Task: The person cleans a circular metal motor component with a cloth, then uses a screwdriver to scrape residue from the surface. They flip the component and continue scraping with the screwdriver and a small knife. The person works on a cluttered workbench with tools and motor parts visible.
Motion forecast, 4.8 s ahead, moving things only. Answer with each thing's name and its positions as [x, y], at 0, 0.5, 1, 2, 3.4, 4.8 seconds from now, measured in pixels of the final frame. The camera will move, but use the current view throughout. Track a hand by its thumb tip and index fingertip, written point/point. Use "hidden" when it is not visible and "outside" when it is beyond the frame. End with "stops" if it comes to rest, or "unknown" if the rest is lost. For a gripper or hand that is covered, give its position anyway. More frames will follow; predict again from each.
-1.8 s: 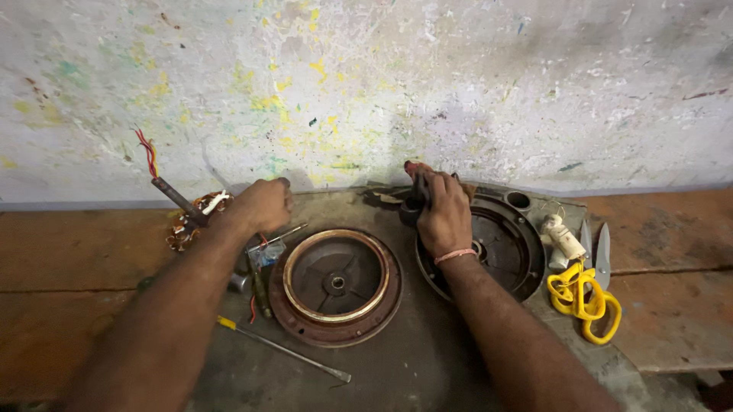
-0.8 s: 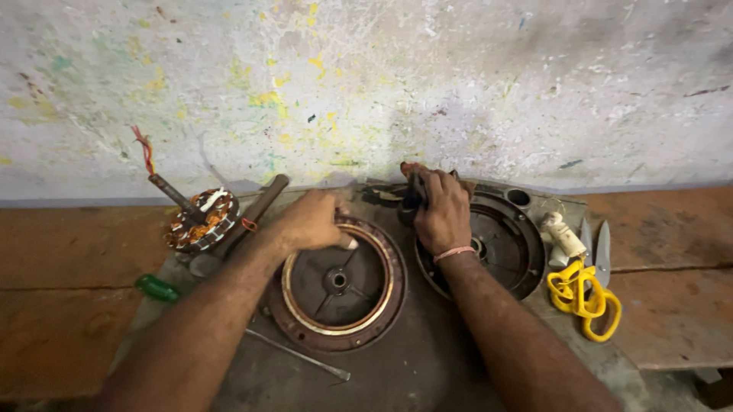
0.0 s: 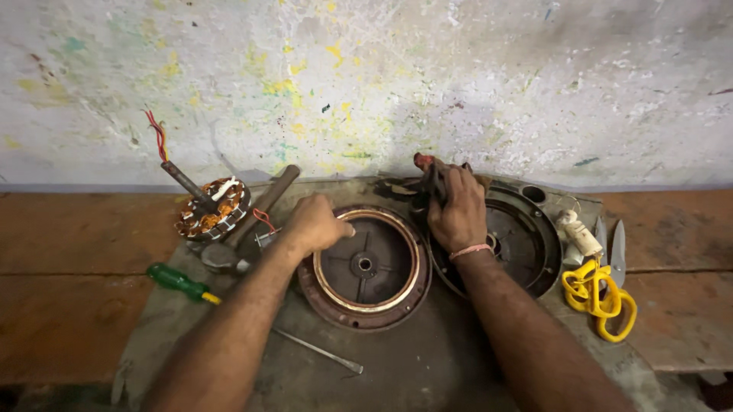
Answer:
round brown motor cover with copper ring: [364, 267] [346, 226] [348, 226] [354, 223] stops
dirty brown and red cloth: [429, 187] [431, 187] [431, 203] [417, 225] [423, 225] [426, 252]
left hand: [353, 233]/[332, 221] [366, 204]/[335, 163] [378, 185]/[352, 170] [393, 184]/[367, 168] [388, 186]/[369, 162] [388, 182]/[368, 160]
right hand: [434, 195]/[440, 172] [437, 195]/[439, 169] [421, 225]/[428, 202] [361, 258]/[350, 226] [370, 260]/[362, 219] [396, 333]/[398, 295]

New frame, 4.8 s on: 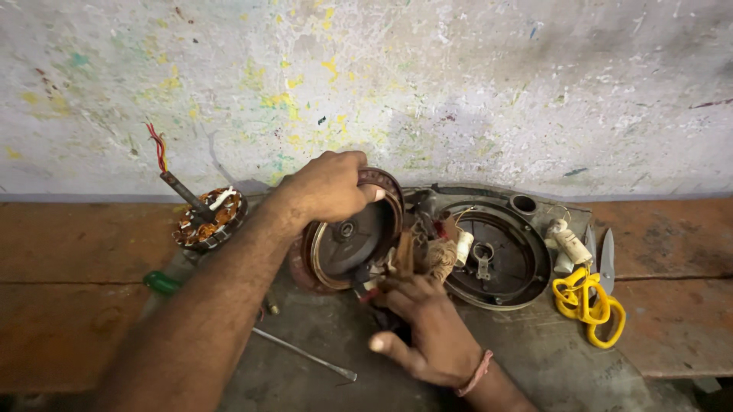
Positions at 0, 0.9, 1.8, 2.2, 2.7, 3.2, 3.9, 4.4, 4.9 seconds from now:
dirty brown and red cloth: [415, 261] [375, 239] [373, 242] [382, 240] [380, 240] [369, 258] [373, 247] stops
left hand: [378, 193]/[360, 172] [382, 192]/[364, 174] [383, 197]/[367, 179] [386, 196]/[368, 173] [387, 197]/[369, 175] stops
right hand: [385, 342]/[387, 303] [344, 242]/[348, 229] [358, 272]/[358, 249] [359, 247]/[356, 221] [364, 264]/[350, 238] [382, 253]/[363, 232] [347, 290]/[340, 241] [364, 255]/[364, 224] [352, 269]/[343, 245]

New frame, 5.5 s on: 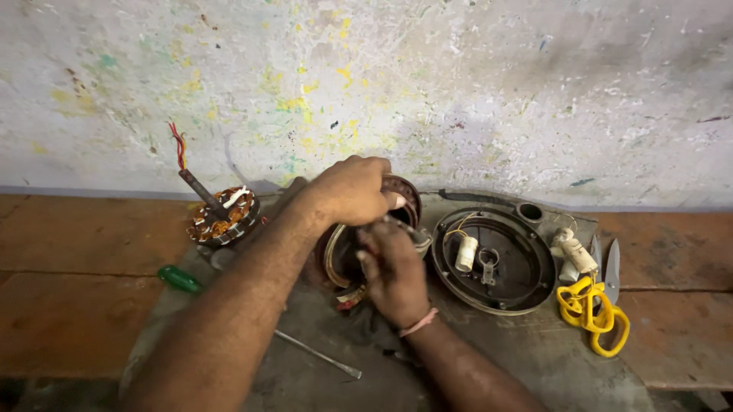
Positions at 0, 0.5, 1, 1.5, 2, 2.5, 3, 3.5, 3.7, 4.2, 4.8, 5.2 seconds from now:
round brown motor cover with copper ring: [368, 233] [365, 232] [358, 231] [358, 235] [356, 233] [363, 231] [359, 233] [358, 232] [358, 230] [347, 232] [360, 218] [361, 220]
dirty brown and red cloth: [378, 256] [381, 246] [409, 267] [561, 225] [513, 261] stops
small thin screwdriver: hidden hidden hidden hidden hidden hidden hidden [409, 271] [399, 242] [382, 250] [388, 241] [371, 260]
small flat green packet: hidden hidden hidden hidden hidden hidden [429, 290] hidden hidden hidden hidden [412, 258]
left hand: [395, 202]/[384, 179] [395, 202]/[382, 177] [385, 197]/[371, 179] [385, 204]/[372, 181] [385, 198]/[368, 174] [393, 199]/[378, 178] [392, 200]/[375, 183] [391, 200]/[372, 183] [387, 196]/[369, 174] [344, 216]/[352, 188] [340, 210]/[341, 179] [344, 216]/[344, 181]
right hand: [373, 252]/[377, 226] [353, 298]/[352, 259] [444, 238]/[445, 222] [681, 130]/[687, 103] [345, 388]/[360, 360] [299, 357]/[288, 326] [294, 342]/[292, 335] [432, 308]/[422, 278] [407, 270]/[406, 243] [389, 269]/[384, 249] [393, 259]/[387, 239] [375, 271]/[369, 254]

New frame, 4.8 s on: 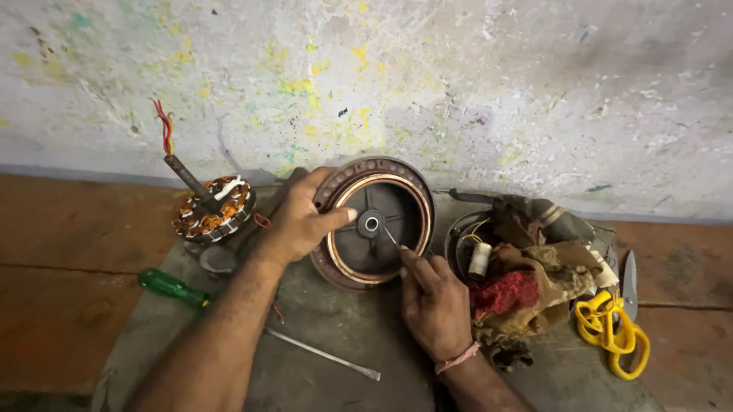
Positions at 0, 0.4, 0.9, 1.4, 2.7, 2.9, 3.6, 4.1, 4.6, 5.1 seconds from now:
small thin screwdriver: [403, 251] [385, 272] [401, 255] [396, 261] [397, 257] [397, 259] [402, 258] [395, 262] stops
right hand: [408, 271]/[402, 248] [388, 284]/[382, 265] [406, 275]/[400, 256] [400, 277]/[396, 258] [405, 275]/[401, 257] [404, 275]/[400, 258] [404, 275]/[400, 257] [402, 278]/[398, 260] stops

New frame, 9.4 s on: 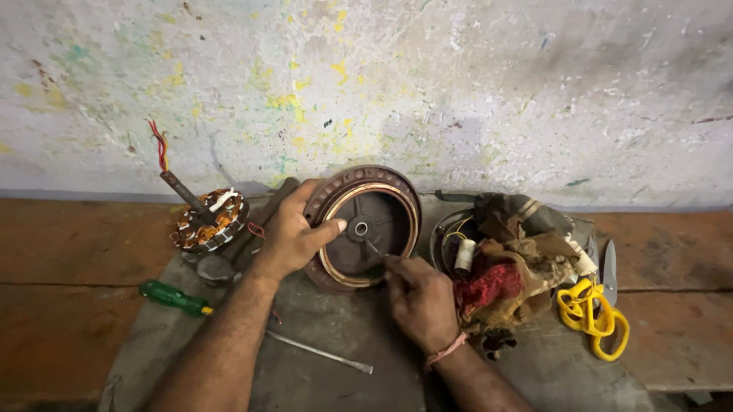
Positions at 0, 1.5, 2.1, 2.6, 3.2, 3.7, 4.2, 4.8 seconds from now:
round brown motor cover with copper ring: [362, 228] [364, 228] [360, 227] [362, 229] [357, 227] [370, 232] [364, 278] [359, 288]
small thin screwdriver: [384, 257] [387, 242] [389, 248] [386, 253] [362, 276] [494, 267] [515, 283] [469, 302]
left hand: [341, 224]/[338, 185] [342, 228]/[340, 186] [340, 225]/[337, 186] [340, 225]/[336, 185] [337, 225]/[335, 187] [361, 239]/[354, 200] [357, 320]/[372, 301] [319, 333]/[362, 264]
right hand: [388, 274]/[383, 257] [394, 262]/[390, 245] [393, 270]/[388, 255] [388, 273]/[385, 257] [370, 292]/[364, 276] [493, 286]/[504, 267] [512, 300]/[521, 280] [472, 323]/[470, 301]

